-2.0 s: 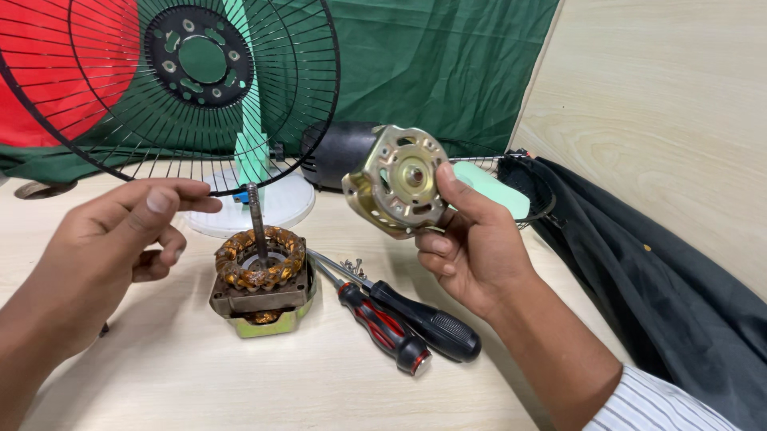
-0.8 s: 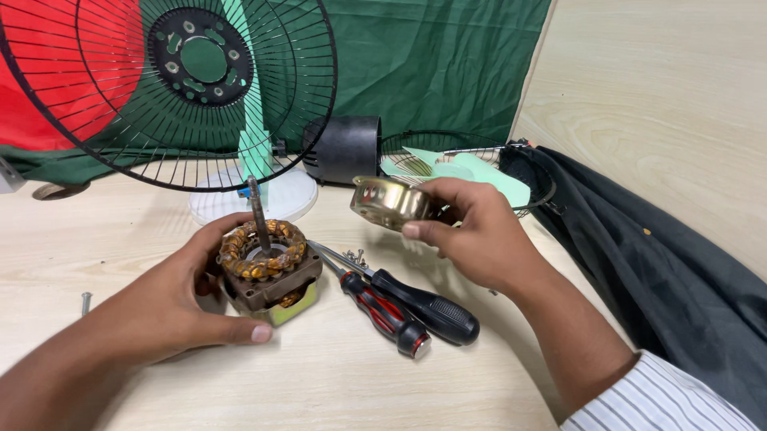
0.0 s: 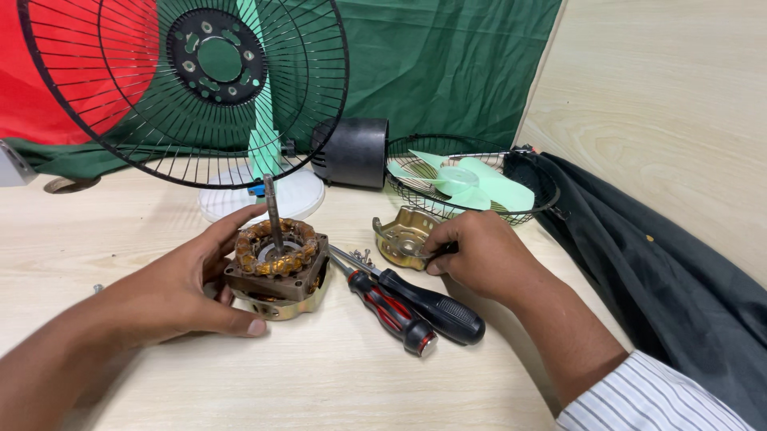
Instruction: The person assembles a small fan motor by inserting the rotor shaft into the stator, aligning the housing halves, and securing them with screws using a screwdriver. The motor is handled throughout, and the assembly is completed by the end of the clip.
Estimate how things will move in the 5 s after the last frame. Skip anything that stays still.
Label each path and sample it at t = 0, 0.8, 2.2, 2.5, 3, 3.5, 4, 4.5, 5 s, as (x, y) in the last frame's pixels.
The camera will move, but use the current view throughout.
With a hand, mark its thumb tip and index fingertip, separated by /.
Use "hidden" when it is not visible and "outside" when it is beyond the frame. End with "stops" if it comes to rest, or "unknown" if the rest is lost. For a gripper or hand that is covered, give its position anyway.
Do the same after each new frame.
brass-colored motor end cover: (407, 238) (414, 224) stops
black-handled screwdriver: (421, 300) (421, 300) (423, 288) (421, 287) (438, 274) (451, 265) (441, 271) (435, 267) (434, 267)
left hand: (263, 327)/(267, 213) (298, 317)/(276, 218) (297, 308)/(266, 201) (308, 309)/(275, 206) (300, 315)/(267, 205) (297, 320)/(283, 223) (292, 303)/(272, 213) (290, 299)/(259, 202) (292, 298)/(261, 201)
right hand: (431, 271)/(426, 254) (472, 234)/(455, 210) (412, 304)/(419, 271) (417, 304)/(416, 270) (427, 283)/(428, 255) (440, 279)/(444, 246) (432, 281)/(435, 247) (427, 280)/(433, 247) (426, 279)/(431, 247)

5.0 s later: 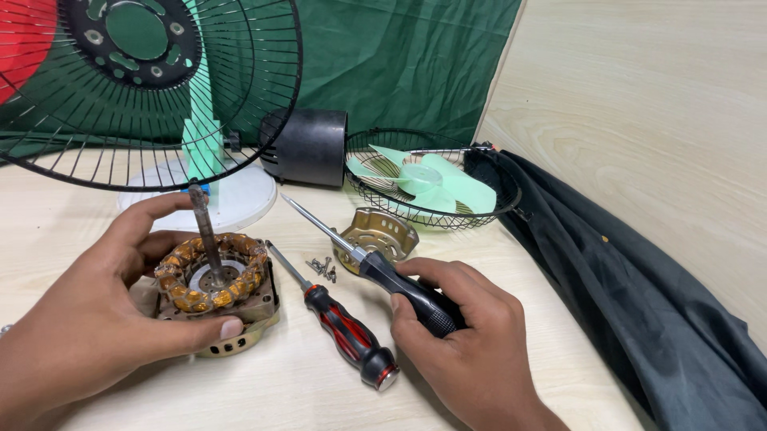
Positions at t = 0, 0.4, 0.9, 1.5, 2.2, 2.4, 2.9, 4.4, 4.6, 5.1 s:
black-handled screwdriver: (405, 290) (416, 287) (417, 290) (423, 294) (416, 297) (416, 296) (420, 293) (437, 293) (432, 306) (439, 332)
left hand: (238, 327)/(199, 209) (237, 326)/(199, 210) (239, 322)/(193, 213) (220, 340)/(196, 211) (235, 349)/(190, 213) (249, 341)/(191, 213) (251, 346)/(190, 216) (243, 356)/(183, 244) (261, 338)/(180, 228) (252, 354)/(192, 224)
right hand: (395, 303)/(402, 266) (402, 304)/(405, 269) (401, 304)/(405, 264) (402, 306)/(407, 267) (399, 305)/(403, 266) (400, 305)/(404, 267) (399, 307)/(401, 267) (408, 305)/(414, 267) (410, 309)/(414, 271) (429, 323)/(442, 283)

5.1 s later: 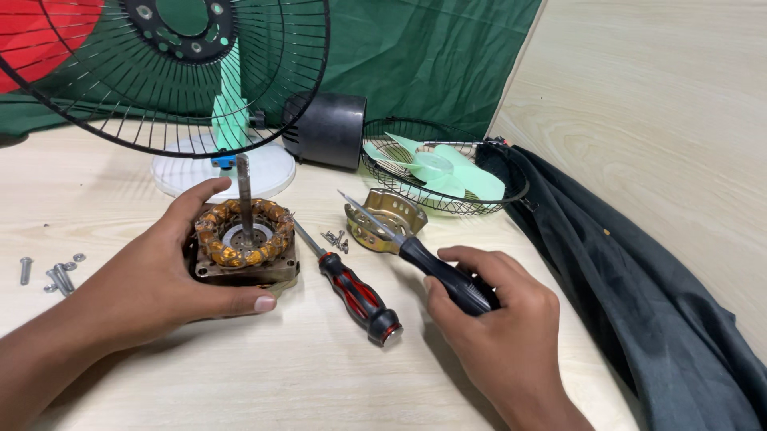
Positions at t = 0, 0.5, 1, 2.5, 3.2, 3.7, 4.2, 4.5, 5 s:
fan motor body with copper windings and shaft: (244, 247) (248, 245) (246, 242) (234, 245) (229, 255) (226, 258) (203, 262) (219, 238) (222, 246)
brass-colored motor end cover: (386, 221) (386, 221) (386, 221) (283, 153) (271, 192) (259, 180) (246, 202) (236, 209) (229, 208)
black-handled screwdriver: (443, 273) (402, 298) (423, 308) stops
left hand: (274, 301)/(224, 187) (267, 300)/(248, 222) (266, 302)/(243, 208) (268, 298)/(235, 196) (269, 289)/(231, 191) (270, 287)/(227, 190) (265, 284)/(220, 180) (260, 279)/(189, 145) (265, 280)/(186, 151)
right hand: (432, 285)/(445, 252) (399, 306)/(412, 277) (413, 282)/(442, 246) (340, 197)/(316, 187) (322, 236)/(297, 220) (320, 233)/(295, 210) (312, 236)/(293, 219) (304, 244)/(302, 216) (280, 211)/(269, 223)

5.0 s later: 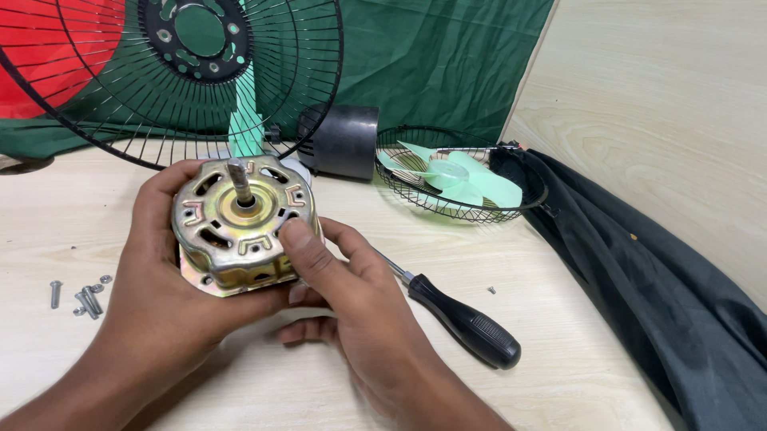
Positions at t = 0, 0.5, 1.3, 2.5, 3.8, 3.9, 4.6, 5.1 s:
fan motor body with copper windings and shaft: (243, 261) (257, 262) (263, 268) (282, 243) (228, 229) (226, 230) stops
brass-colored motor end cover: (246, 221) (266, 234) (268, 249) (267, 288) (263, 247) stops
left hand: (287, 294)/(206, 167) (204, 217)/(240, 179) (229, 213)/(239, 200) (243, 296)/(276, 227) (269, 275)/(226, 218) (270, 273)/(225, 217) (276, 288)/(222, 228) (276, 287)/(228, 230)
right hand: (302, 224)/(289, 236) (307, 237)/(297, 226) (312, 238)/(292, 209) (272, 303)/(313, 181) (274, 282)/(298, 276) (283, 296)/(289, 280) (300, 276)/(306, 288) (297, 279)/(307, 284)

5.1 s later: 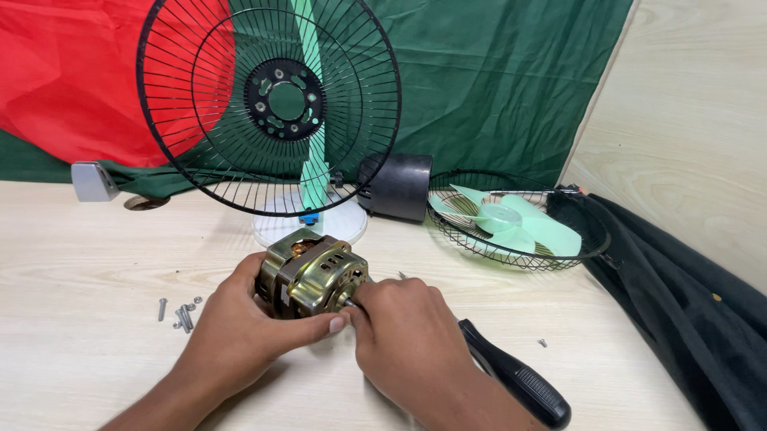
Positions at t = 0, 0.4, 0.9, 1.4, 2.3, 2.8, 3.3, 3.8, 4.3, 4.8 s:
fan motor body with copper windings and shaft: (300, 267) (305, 264) (314, 268) (312, 261) (315, 263) (315, 265) (311, 262) (310, 268) stops
brass-colored motor end cover: (332, 283) (338, 278) (346, 284) (346, 273) (347, 276) (347, 279) (343, 277) (342, 285) stops
black-handled screwdriver: (497, 360) (497, 360) (497, 360) (497, 360) (497, 360) (497, 360) (497, 360) (497, 360) (497, 360) (514, 361)
left hand: (341, 321)/(303, 267) (335, 320)/(299, 264) (324, 310)/(303, 275) (338, 317)/(300, 268) (346, 315)/(298, 271) (343, 320)/(304, 265) (336, 322)/(298, 268) (339, 326)/(298, 262) (343, 324)/(299, 265) (347, 327)/(295, 265)
right hand: (358, 316)/(367, 320) (352, 307)/(362, 318) (361, 314)/(369, 314) (364, 305)/(373, 309) (360, 312)/(370, 303) (363, 308)/(380, 318) (361, 312)/(376, 316) (358, 312)/(372, 311) (460, 266)/(463, 257) (463, 302)/(456, 285)

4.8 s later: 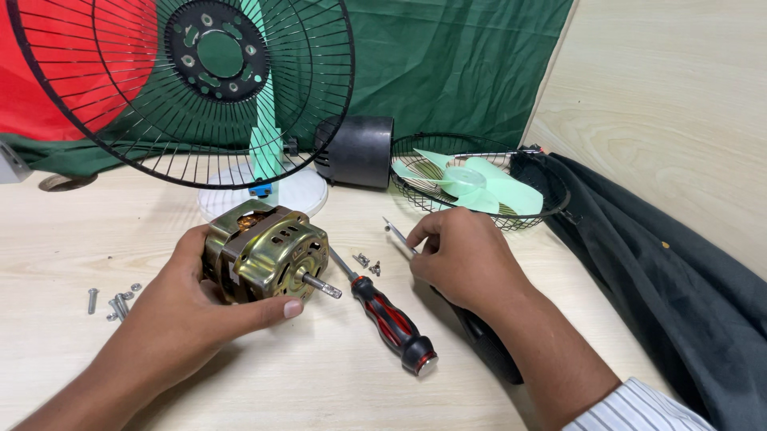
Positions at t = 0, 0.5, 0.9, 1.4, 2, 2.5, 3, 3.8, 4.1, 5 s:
fan motor body with copper windings and shaft: (253, 245) (248, 245) (248, 245) (248, 245) (248, 245) (244, 239) (233, 242) (257, 243) (262, 246) (265, 248)
brass-colored motor end cover: (288, 260) (284, 269) (284, 269) (284, 269) (284, 269) (273, 286) (261, 287) (303, 243) (306, 244) (311, 247)
long silver bolt: (92, 300) (92, 300) (86, 297) (65, 219) (281, 276) hidden hidden hidden hidden hidden
small silver nut: (111, 317) (111, 317) (111, 317) (111, 317) (111, 317) (111, 317) (111, 317) (111, 317) (111, 317) (90, 318)
left hand: (297, 304)/(236, 240) (110, 244)/(80, 238) (95, 294)/(83, 301) (54, 235)/(57, 228) (254, 296)/(208, 238) (233, 272)/(220, 251) (241, 277)/(224, 255) (239, 321)/(199, 334) (97, 312)/(60, 278) (94, 307)/(79, 292)
right hand: (421, 268)/(414, 250) (413, 240)/(422, 223) (416, 222)/(420, 207) (379, 218)/(376, 207) (289, 287)/(287, 270) (275, 279)/(269, 271) (268, 252)/(263, 256) (263, 258)/(295, 239) (268, 260)/(297, 243) (273, 264)/(299, 246)

